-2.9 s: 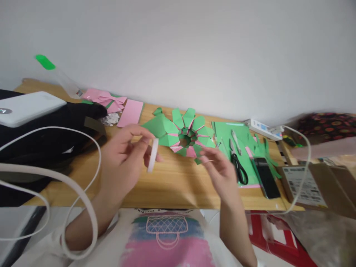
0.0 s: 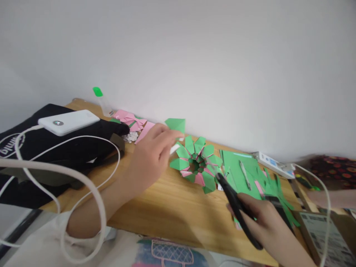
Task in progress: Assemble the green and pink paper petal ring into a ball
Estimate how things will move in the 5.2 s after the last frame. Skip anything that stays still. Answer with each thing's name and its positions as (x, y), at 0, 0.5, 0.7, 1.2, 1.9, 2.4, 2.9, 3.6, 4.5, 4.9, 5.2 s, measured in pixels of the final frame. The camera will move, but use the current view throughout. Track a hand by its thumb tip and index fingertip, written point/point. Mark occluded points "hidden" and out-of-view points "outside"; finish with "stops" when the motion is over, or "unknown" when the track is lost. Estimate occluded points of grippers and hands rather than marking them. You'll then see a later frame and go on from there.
folded green paper petal: (176, 126) (145, 148) (172, 164) (197, 188) (203, 188) (200, 175) (202, 174) (201, 171) (202, 170) (200, 169) (196, 162)
black-handled scissors: (229, 193) (242, 201) (241, 203) hidden hidden hidden hidden hidden (223, 171) stops
thin roll of white tape: (174, 149) (143, 161) (136, 162) stops
small white tape strip: hidden hidden hidden (198, 169) (205, 170) (209, 157) (217, 162) (211, 161) (197, 176) (195, 176) (193, 170)
left hand: (166, 140)/(181, 138) (148, 158)/(153, 150) (166, 168)/(165, 150) (191, 193)/(196, 170) (200, 194)/(200, 167) (198, 183)/(199, 169) (196, 175)/(198, 165) (197, 176)/(199, 166) (197, 178)/(199, 166) (195, 175)/(197, 166) (188, 165)/(187, 157)
right hand: (228, 203)/(236, 218) (241, 209)/(245, 218) (240, 206)/(243, 213) (206, 174)/(202, 173) (214, 172)/(213, 178) (204, 176)/(211, 165) (210, 176)/(217, 168) (207, 179)/(213, 170) (202, 179)/(206, 188) (198, 177)/(204, 185) (196, 180)/(196, 181)

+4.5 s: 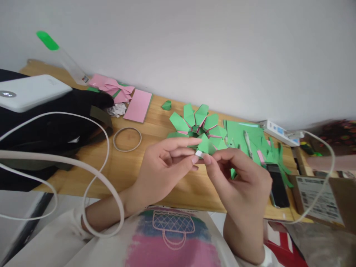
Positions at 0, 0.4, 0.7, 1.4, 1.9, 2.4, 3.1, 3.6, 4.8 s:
folded green paper petal: (205, 146) (204, 145) (198, 136) (196, 137) (192, 137) (212, 142) (250, 102) (215, 134) (224, 122)
black-handled scissors: (233, 147) (233, 147) (233, 147) (233, 147) (233, 147) (263, 167) (276, 178) (276, 178) hidden
small white tape strip: (199, 154) (197, 154) (194, 147) (195, 147) (188, 143) (208, 147) (252, 122) (219, 137) hidden
left hand: (199, 156)/(202, 141) (196, 152)/(199, 141) (188, 141)/(187, 131) (188, 147)/(186, 133) (184, 140)/(182, 134) (203, 143)/(204, 137) (229, 135)/(262, 122) (226, 111)/(228, 113) (221, 119)/(232, 128)
right hand: (206, 157)/(210, 168) (200, 155)/(208, 163) (198, 159)/(197, 160) (196, 147)/(197, 153) (249, 179)/(248, 182) (250, 178)/(252, 178) (252, 123)/(246, 129) (217, 135)/(222, 147) (224, 129)/(225, 140)

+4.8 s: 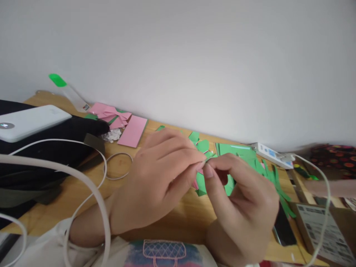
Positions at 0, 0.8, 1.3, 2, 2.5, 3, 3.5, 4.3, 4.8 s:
folded green paper petal: (205, 164) (211, 167) (211, 166) (212, 167) (213, 173) (215, 174) (213, 175) (203, 184) (202, 188)
left hand: (200, 162)/(211, 171) (204, 172)/(209, 176) (199, 168)/(208, 176) (201, 172)/(211, 179) (205, 174)/(213, 181) (213, 172)/(216, 185) (207, 170)/(213, 178) (215, 178)/(206, 187) (210, 178)/(206, 191)
right hand: (206, 169)/(206, 181) (214, 175)/(213, 190) (210, 175)/(209, 188) (211, 177)/(212, 192) (214, 179)/(216, 198) (215, 179)/(211, 196) (217, 176)/(218, 198) (210, 179)/(211, 187) (209, 180)/(211, 192)

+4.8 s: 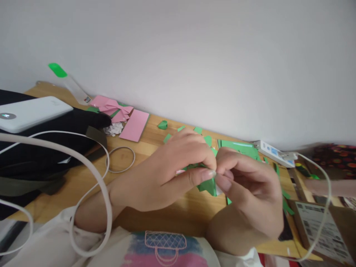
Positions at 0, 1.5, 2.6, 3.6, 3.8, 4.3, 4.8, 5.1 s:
folded green paper petal: (207, 182) (212, 165) hidden outside outside (189, 211) (212, 213) (216, 224)
left hand: (217, 172)/(212, 185) (206, 163)/(209, 173) unknown
right hand: (214, 175)/(217, 186) (217, 169)/(217, 188) (93, 122)/(102, 126) (97, 121)/(107, 119) (99, 112)/(104, 116) (198, 204)/(199, 213) (225, 192)/(221, 209) (219, 208)/(223, 217)

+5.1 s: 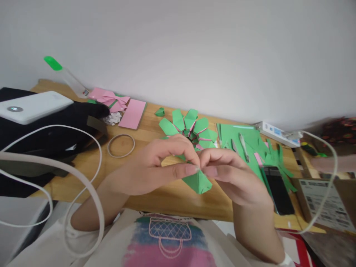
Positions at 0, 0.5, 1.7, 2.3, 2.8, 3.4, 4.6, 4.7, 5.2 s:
green and pink paper petal ring: (189, 133) (189, 133) (189, 133) (189, 133) (189, 133) (189, 133) (185, 138) (185, 138) (178, 160)
folded green paper petal: (199, 182) (197, 180) (194, 167) (195, 165) (197, 160) (171, 187) (174, 187) (176, 185) (150, 154)
left hand: (203, 167)/(197, 179) (199, 167)/(197, 179) (196, 152)/(194, 159) (195, 152)/(194, 160) (189, 168)/(194, 174) (169, 178)/(169, 186) (176, 178)/(182, 178) (178, 177)/(183, 175) (152, 148)/(158, 148)
right hand: (203, 171)/(205, 176) (202, 171)/(205, 178) (205, 177)/(201, 177) (204, 176)/(203, 177) (197, 171)/(196, 173) (192, 187)/(188, 183) (208, 151)/(196, 149) (204, 147)/(191, 147) (174, 165)/(162, 165)

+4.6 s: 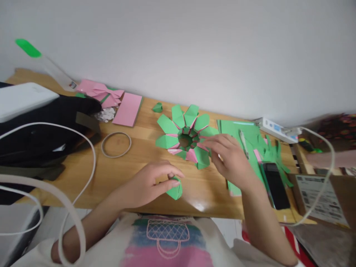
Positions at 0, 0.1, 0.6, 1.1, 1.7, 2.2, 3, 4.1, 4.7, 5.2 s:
green and pink paper petal ring: (187, 138) (186, 137) (182, 161) (180, 160) (186, 159) stops
folded green paper petal: (175, 189) (176, 186) (149, 154) (146, 160) (155, 157) (157, 158) (158, 160) (155, 161) (157, 163) (158, 163)
left hand: (177, 180)/(183, 179) (179, 178)/(184, 175) (150, 148)/(156, 147) (147, 158)/(154, 156) (152, 153)/(162, 153) (154, 153)/(165, 154) (155, 156)/(164, 156) (153, 158)/(159, 158) (157, 161)/(162, 161) (159, 160)/(160, 162)
right hand: (211, 150)/(198, 148) (205, 146)/(192, 146) (175, 165)/(162, 165) (178, 167)/(170, 161) (176, 170)/(168, 164) (174, 171)/(166, 164) (172, 172)/(166, 167) (162, 159)/(162, 162) (164, 162)/(163, 163) (164, 162)/(162, 163)

